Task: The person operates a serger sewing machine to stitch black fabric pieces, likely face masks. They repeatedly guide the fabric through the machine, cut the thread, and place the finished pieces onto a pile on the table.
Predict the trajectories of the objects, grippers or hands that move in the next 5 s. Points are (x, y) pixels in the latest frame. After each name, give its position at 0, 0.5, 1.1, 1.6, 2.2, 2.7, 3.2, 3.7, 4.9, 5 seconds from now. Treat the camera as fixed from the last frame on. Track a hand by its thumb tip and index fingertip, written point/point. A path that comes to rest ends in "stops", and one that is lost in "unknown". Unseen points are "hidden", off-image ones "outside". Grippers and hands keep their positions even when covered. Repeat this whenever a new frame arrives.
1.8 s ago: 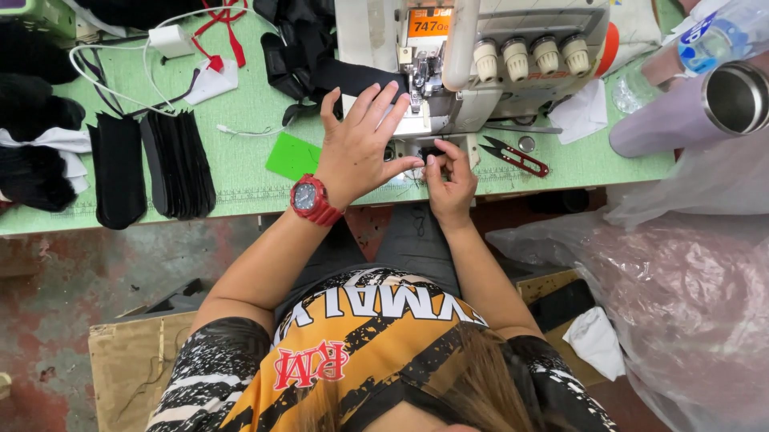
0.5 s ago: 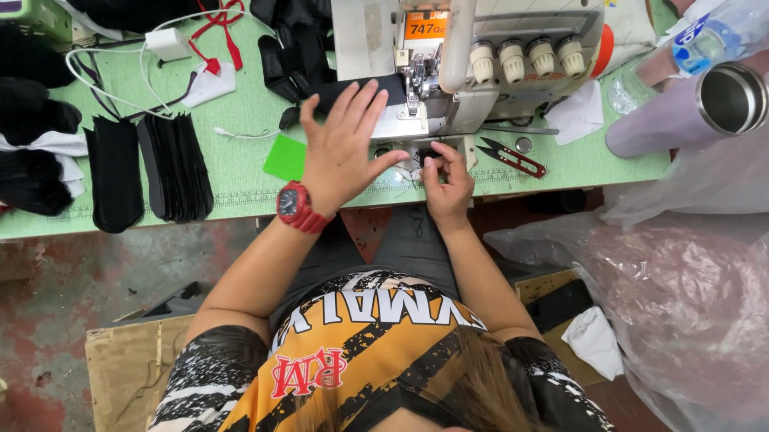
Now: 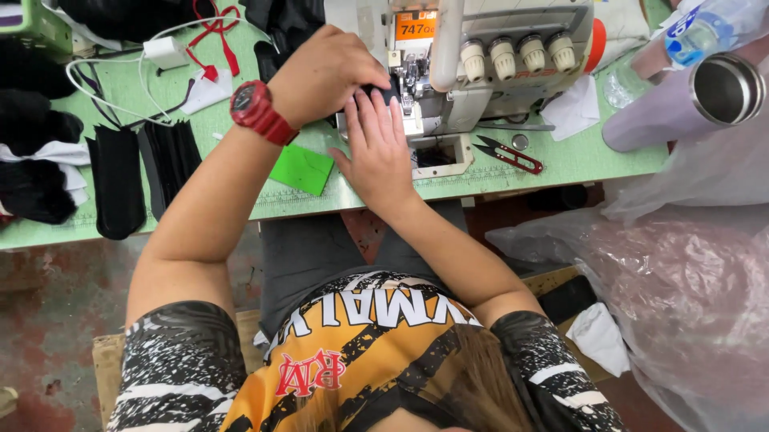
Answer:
black fabric strip: (375, 96) (371, 107) (377, 109) (377, 107) (375, 107) (370, 118) (379, 135) (384, 137) (390, 137) (394, 137)
left hand: (368, 79)/(385, 88) (364, 101)/(394, 97) (352, 100)/(395, 96) (353, 99)/(393, 100) (369, 98)/(392, 89) (369, 109)/(387, 98) (380, 127)/(394, 101) (383, 134)/(405, 120) (387, 130)/(393, 105) (390, 134)/(394, 107)
right hand: (330, 147)/(349, 102) (371, 164)/(370, 151) (439, 158)/(449, 145) (438, 159)/(448, 145) (376, 167)/(373, 156) (363, 139)/(354, 129) (393, 162)/(378, 147) (379, 168)/(379, 159) (386, 173)/(385, 164) (391, 174)/(390, 166)

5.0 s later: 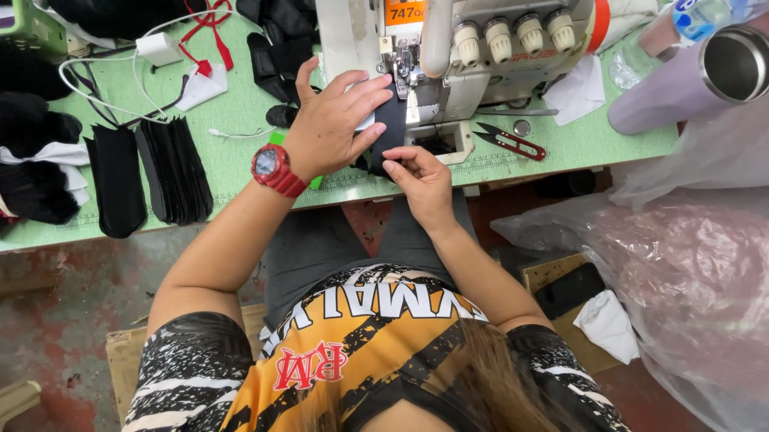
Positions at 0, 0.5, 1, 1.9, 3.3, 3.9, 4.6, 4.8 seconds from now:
black fabric strip: (389, 126) (396, 123) (388, 109) (376, 48) stops
black fabric strip: hidden hidden hidden hidden (101, 172) (195, 152) (396, 148) (400, 151)
left hand: (384, 123)/(387, 95) (391, 126)/(391, 91) (389, 122)/(392, 108) (378, 113)/(357, 69) (106, 178)/(109, 182) (178, 151)/(156, 132) (381, 151)/(380, 130) (395, 161)/(393, 125)
right hand: (387, 165)/(385, 156) (400, 159)/(400, 148) (402, 126)/(401, 117) (384, 154)/(387, 141) (369, 158)/(371, 147) (254, 79)/(259, 39) (396, 169)/(398, 148) (398, 174)/(399, 154)

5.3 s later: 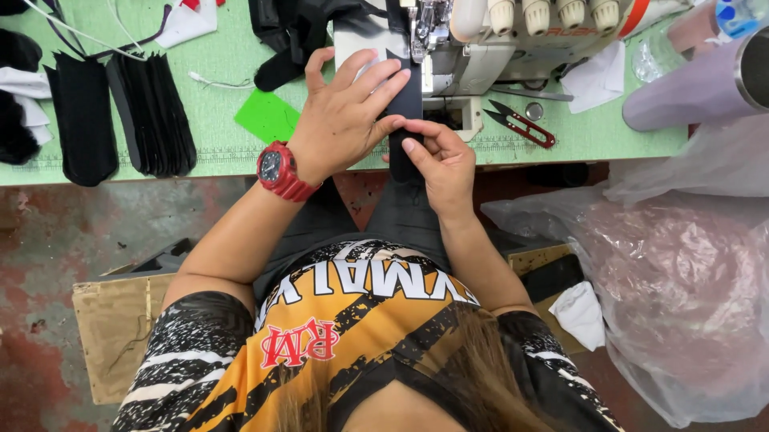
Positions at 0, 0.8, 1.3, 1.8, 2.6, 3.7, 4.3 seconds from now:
black fabric strip: (406, 110) (402, 74) (398, 38) (387, 1) outside outside outside
left hand: (406, 118)/(404, 72) (401, 128)/(409, 87) (400, 108)/(404, 70) (395, 79)/(399, 39) (399, 85)/(407, 29) (390, 123)/(401, 44) (403, 127)/(403, 44)
right hand: (406, 143)/(406, 126) (411, 115)/(412, 103) (414, 95)/(413, 83) (437, 119)/(435, 111) (429, 117)/(429, 107) (425, 120)/(424, 111) (426, 122)/(424, 113)

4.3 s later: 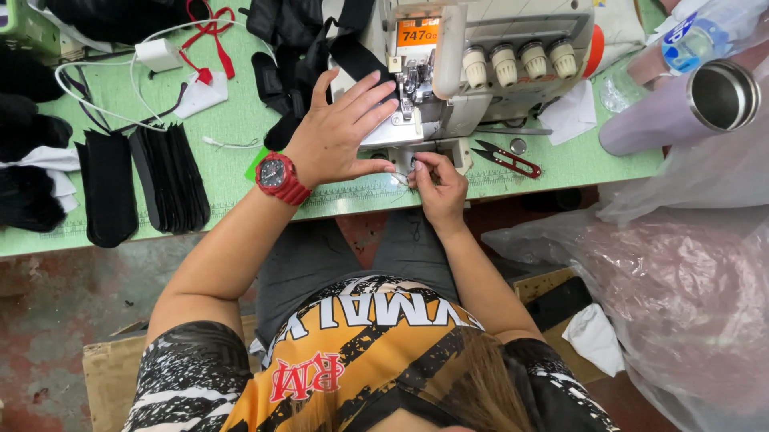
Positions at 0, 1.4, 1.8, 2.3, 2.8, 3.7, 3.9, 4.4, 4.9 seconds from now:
black fabric strip: (361, 64) (365, 83) (363, 85) (370, 100) (381, 101) (370, 113) (370, 114) (373, 115) (365, 128)
left hand: (398, 172)/(393, 102) (419, 165)/(397, 99) (423, 165)/(397, 107) (404, 161)/(370, 109) (362, 84)/(378, 96) (350, 93)/(395, 103) (350, 93)/(395, 105) (355, 95)/(396, 99) (363, 116)/(396, 111)
right hand: (419, 165)/(417, 157) (419, 167)/(418, 157) (419, 167)/(417, 157) (420, 169)/(418, 160) (324, 156)/(339, 113) (392, 186)/(389, 180) (425, 168)/(427, 157) (420, 173)/(418, 162) (366, 191)/(361, 170)

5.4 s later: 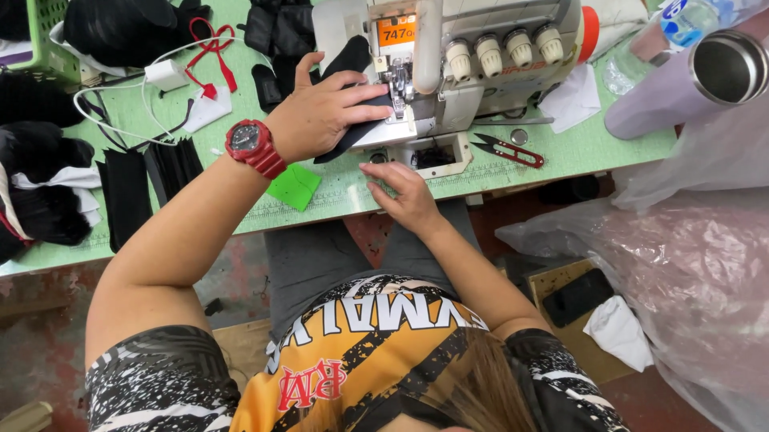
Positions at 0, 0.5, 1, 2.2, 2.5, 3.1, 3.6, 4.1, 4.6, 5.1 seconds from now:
black fabric strip: (356, 130) (364, 125) (376, 132) (380, 141) (379, 140) (383, 140) (395, 146) (400, 146) (394, 140) (388, 104)
left hand: (349, 110)/(388, 112) (360, 122)/(379, 102) (375, 131)/(383, 106) (375, 132)/(386, 109) (373, 130)/(387, 110) (379, 131)/(384, 105) (390, 132)/(391, 106) stops
right hand: (369, 184)/(361, 167) (352, 177)/(343, 152) (376, 157)/(360, 171) (372, 172)/(368, 164) (372, 172)/(368, 163) (375, 173)/(372, 165) (395, 177)/(393, 167) (398, 184)/(396, 172) (399, 171)/(399, 157) (400, 146)/(398, 134)

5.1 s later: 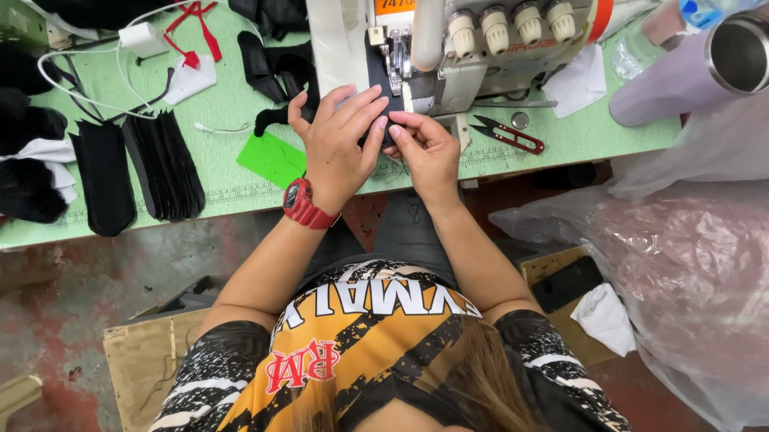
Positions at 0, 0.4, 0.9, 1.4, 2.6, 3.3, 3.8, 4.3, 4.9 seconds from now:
black fabric strip: (383, 82) (374, 64) (363, 35) (345, 4) (319, 54) stops
left hand: (383, 116)/(387, 102) (380, 100)/(381, 86) (376, 73)/(376, 62) (365, 47)/(361, 31) (234, 53)/(241, 46) (134, 164)/(118, 167) (128, 161)/(127, 165) (134, 157)/(131, 164) (140, 160)/(111, 141)
right hand: (396, 128)/(394, 114) (398, 121)/(394, 111) (399, 152)/(404, 140) (388, 153)/(390, 141) (384, 152)/(385, 140) (254, 141)/(271, 83) (279, 200)/(272, 185) (317, 197)/(310, 189) (339, 188)/(331, 182)

